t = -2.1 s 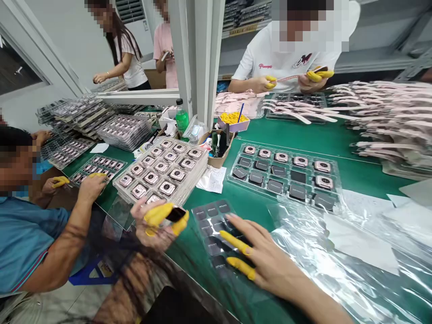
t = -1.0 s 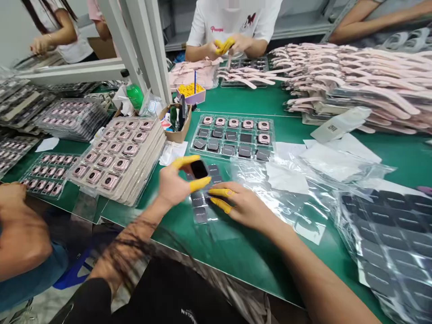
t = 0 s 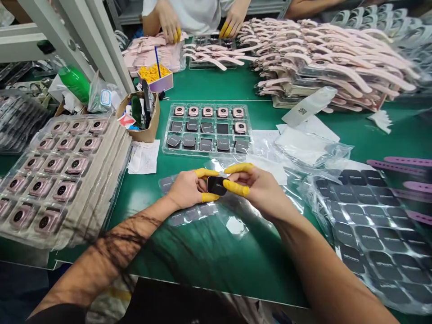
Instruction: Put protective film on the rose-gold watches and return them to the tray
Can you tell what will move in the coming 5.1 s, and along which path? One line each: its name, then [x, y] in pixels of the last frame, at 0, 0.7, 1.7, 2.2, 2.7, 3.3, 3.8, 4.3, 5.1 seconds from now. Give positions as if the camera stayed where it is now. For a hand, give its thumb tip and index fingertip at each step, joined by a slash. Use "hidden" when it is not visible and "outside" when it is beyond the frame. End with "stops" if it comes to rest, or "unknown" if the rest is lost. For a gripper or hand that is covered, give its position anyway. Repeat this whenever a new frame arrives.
rose-gold watch body: [215, 185] [213, 186] [215, 187] [209, 174] [214, 157] [219, 141] [223, 127] stops
rose-gold watch body: [240, 128] [240, 128] [240, 128] [240, 128] [240, 128] [242, 120] [208, 186] [207, 180] [206, 173]
black protective film: [217, 185] [216, 186] [216, 188] [209, 174] [214, 157] [219, 141] [223, 127] stops
left hand: [217, 198]/[218, 176] [213, 198]/[219, 178] [215, 199]/[219, 180] [218, 191]/[212, 170] [238, 127]/[228, 114] [243, 124]/[248, 124] [221, 182]/[203, 161] [218, 196]/[210, 170] [217, 188]/[208, 167]
right hand: [221, 188]/[225, 179] [215, 185]/[219, 179] [215, 181]/[219, 180] [221, 172]/[219, 172] [194, 205]/[188, 196] [208, 195]/[200, 189] [213, 184]/[210, 173] unknown

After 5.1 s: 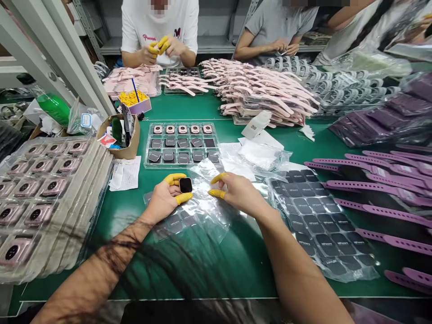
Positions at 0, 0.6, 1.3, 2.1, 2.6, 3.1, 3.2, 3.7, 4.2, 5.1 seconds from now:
rose-gold watch body: [185, 184] [188, 189] [188, 191] [188, 190] [186, 189] [185, 187] [184, 187] [175, 182] [174, 187] [173, 183]
left hand: [194, 197]/[186, 179] [194, 202]/[190, 183] [193, 203]/[191, 185] [194, 202]/[191, 185] [195, 203]/[190, 184] [196, 202]/[187, 181] [196, 202]/[187, 181] [189, 192]/[182, 177] [187, 197]/[184, 181] [185, 193]/[182, 180]
right hand: [209, 189]/[212, 184] [230, 169]/[232, 168] [250, 170]/[249, 169] [245, 171]/[244, 166] [204, 188]/[202, 174] [196, 194]/[188, 178] [199, 191]/[192, 175] [189, 223]/[179, 209] [195, 219]/[180, 210] [191, 220]/[190, 225]

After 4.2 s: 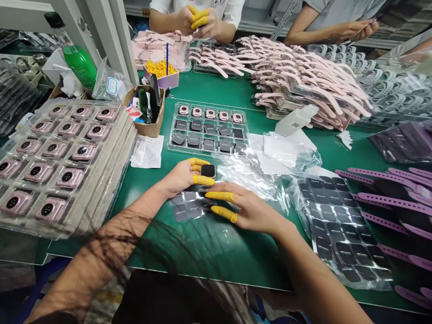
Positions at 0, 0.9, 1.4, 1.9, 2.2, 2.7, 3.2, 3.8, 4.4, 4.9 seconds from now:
rose-gold watch body: [208, 170] [205, 167] [219, 187] [218, 188] [218, 188] [217, 188] [218, 181] [234, 124] [239, 131] [239, 131]
rose-gold watch body: [238, 117] [238, 117] [238, 117] [238, 117] [238, 117] [238, 117] [238, 117] [238, 117] [229, 145] [219, 178]
black protective film: hidden [206, 208] [223, 186] [222, 187] [222, 187] [222, 188] [220, 181] hidden hidden hidden
left hand: [216, 184]/[211, 167] [214, 179]/[208, 165] [223, 200]/[222, 181] [223, 201]/[222, 183] [223, 201]/[221, 183] [221, 201]/[220, 182] [225, 194]/[218, 174] [242, 134]/[235, 121] unknown
right hand: [219, 207]/[206, 195] [220, 207]/[216, 211] [226, 184]/[228, 181] [223, 186]/[226, 182] [222, 186]/[226, 183] [221, 185]/[225, 182] [233, 179]/[231, 173] [204, 212]/[200, 198] [211, 210]/[199, 203] [231, 182]/[231, 173]

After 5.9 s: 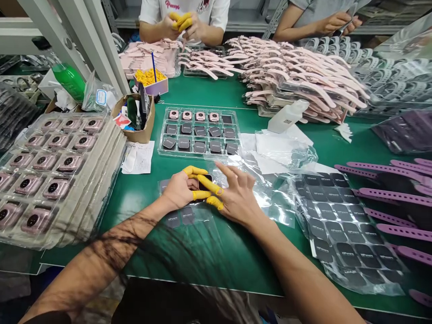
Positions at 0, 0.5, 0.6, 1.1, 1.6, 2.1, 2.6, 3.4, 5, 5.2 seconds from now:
rose-gold watch body: [205, 183] [197, 173] [197, 171] [198, 174] [201, 175] [208, 189] [208, 189] [208, 190] [227, 117] [227, 117]
rose-gold watch body: [214, 117] [214, 117] [214, 117] [214, 117] [214, 117] [214, 117] [214, 117] [214, 117] [210, 143] [208, 177]
black protective film: hidden hidden hidden [183, 210] [199, 231] [209, 188] [210, 189] [210, 189] hidden hidden
left hand: [213, 198]/[206, 176] [206, 184]/[197, 166] [205, 182]/[197, 167] [205, 184]/[201, 170] [207, 188]/[201, 169] [208, 200]/[211, 182] [209, 201]/[213, 185] [208, 200]/[211, 184] [222, 137]/[218, 140] [227, 175]/[214, 174]
right hand: [208, 197]/[205, 187] [198, 213]/[195, 194] [192, 217]/[189, 198] [195, 203]/[188, 203] [212, 220]/[208, 223] [212, 188]/[215, 184] [212, 188]/[215, 185] [212, 186]/[217, 181] [227, 202]/[228, 192] [233, 191]/[234, 180]

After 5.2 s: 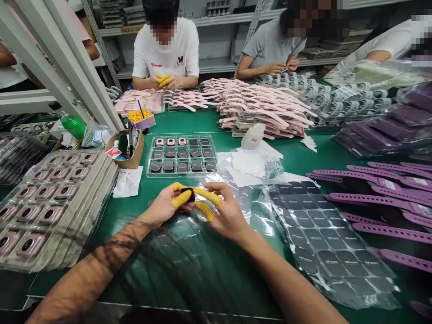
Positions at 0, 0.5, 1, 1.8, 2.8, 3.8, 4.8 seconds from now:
rose-gold watch body: [188, 195] [181, 217] [177, 204] [181, 206] [181, 204] [181, 203] [181, 207]
white cleaning wipe: hidden hidden hidden hidden hidden [266, 176] [180, 203]
left hand: [197, 192]/[192, 192] [190, 229]/[186, 219] [188, 220]/[185, 200] stops
right hand: [206, 206]/[200, 195] [200, 218]/[188, 223] [207, 194]/[208, 193] [188, 222]/[181, 203] [203, 204]/[204, 205] [264, 170]/[273, 168] [183, 202]/[184, 203]

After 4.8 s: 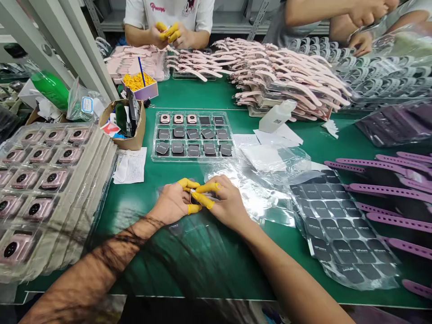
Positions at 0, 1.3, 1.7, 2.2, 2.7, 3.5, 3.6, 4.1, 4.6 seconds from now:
rose-gold watch body: [194, 195] [195, 193] [196, 193] [196, 193] [193, 189] [188, 184] [188, 183] [194, 188] [198, 194]
small clear sheet of black films: [181, 221] [181, 221] [181, 221] [181, 221] [181, 221] [176, 214] [176, 214] [194, 227] [194, 227]
black protective film: [175, 229] [175, 229] [175, 229] [175, 229] [175, 229] [171, 215] [170, 215] [206, 194] [202, 195]
white cleaning wipe: [194, 192] [198, 190] [211, 206] [216, 198] [209, 205] hidden hidden hidden hidden
right hand: [198, 191]/[199, 191] [206, 189]/[203, 192] [209, 188]/[208, 192] [211, 184]/[209, 186] [210, 183]/[209, 184] [179, 214]/[176, 212] [180, 212]/[176, 212] [211, 201]/[214, 199] [206, 192]/[208, 189]

